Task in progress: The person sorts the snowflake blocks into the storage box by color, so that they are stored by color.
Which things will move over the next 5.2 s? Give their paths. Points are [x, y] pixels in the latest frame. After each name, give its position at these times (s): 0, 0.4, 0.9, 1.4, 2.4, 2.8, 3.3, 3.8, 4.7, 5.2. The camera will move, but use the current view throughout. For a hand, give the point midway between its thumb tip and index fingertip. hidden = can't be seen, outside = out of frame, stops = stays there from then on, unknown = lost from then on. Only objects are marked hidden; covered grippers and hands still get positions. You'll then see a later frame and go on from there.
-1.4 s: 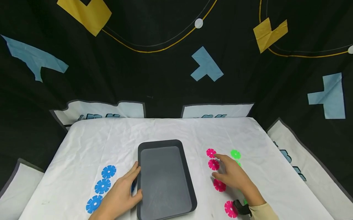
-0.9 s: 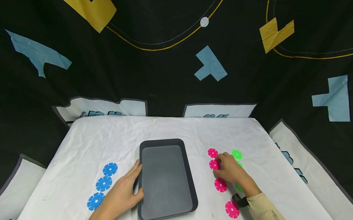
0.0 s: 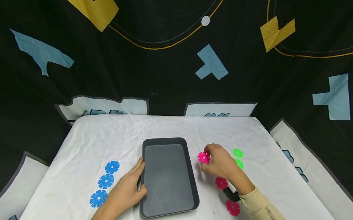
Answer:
pink snowflake block: [204, 158] [192, 155] [181, 152] [169, 151] [153, 151] stops
right hand: [200, 159] [189, 156] [178, 152] [165, 151] [152, 152] [150, 154] [154, 149] [169, 143] [201, 148] [209, 151]

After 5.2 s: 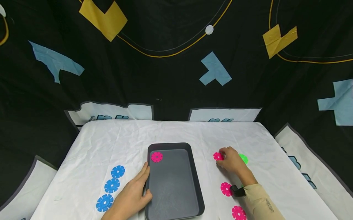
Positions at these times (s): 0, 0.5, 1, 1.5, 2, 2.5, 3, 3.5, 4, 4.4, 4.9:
pink snowflake block: [218, 156] [218, 158] [211, 155] [196, 154] [178, 159] [162, 164] [154, 169] stops
right hand: [214, 156] [213, 159] [206, 156] [192, 155] [174, 158] [160, 165] [153, 171] [154, 169] [165, 163] [178, 163] [196, 166]

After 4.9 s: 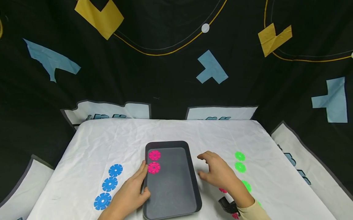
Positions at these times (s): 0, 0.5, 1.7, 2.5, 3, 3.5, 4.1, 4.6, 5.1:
pink snowflake block: [223, 189] [223, 189] [219, 188] [202, 176] [186, 172] [172, 174] [156, 180] [152, 184] [153, 184]
right hand: [193, 164] [210, 176] [215, 189] [200, 176] [183, 172] [169, 174] [156, 180] [151, 184] [153, 179]

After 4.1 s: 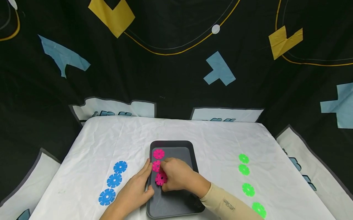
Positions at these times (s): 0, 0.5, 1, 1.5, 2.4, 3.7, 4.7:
pink snowflake block: [240, 212] [240, 212] [240, 212] [240, 212] [240, 212] [235, 214] [223, 204]
right hand: [160, 178] [156, 182] [158, 178] [183, 170] [224, 193] [230, 216] [221, 205]

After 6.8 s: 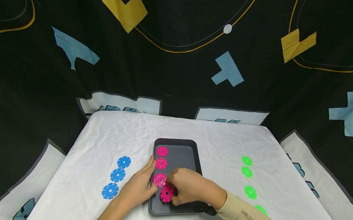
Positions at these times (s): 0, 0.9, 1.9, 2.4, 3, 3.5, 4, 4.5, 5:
pink snowflake block: [167, 194] [159, 199] stops
green snowflake block: [247, 161] [247, 161] [247, 161] [247, 161] [247, 160] [246, 161] [240, 160] [224, 152] [208, 149]
right hand: [167, 191] [168, 190] [220, 159] [233, 158] [240, 159] [241, 160] [235, 160] [217, 151] [202, 149]

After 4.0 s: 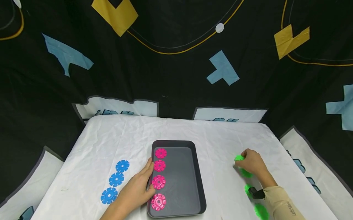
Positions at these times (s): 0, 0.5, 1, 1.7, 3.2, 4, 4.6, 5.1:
green snowflake block: [239, 159] [222, 151] [206, 149] [185, 150] [170, 152] stops
right hand: [234, 159] [216, 151] [200, 149] [180, 151] [167, 154] [188, 148] [216, 156] [235, 166]

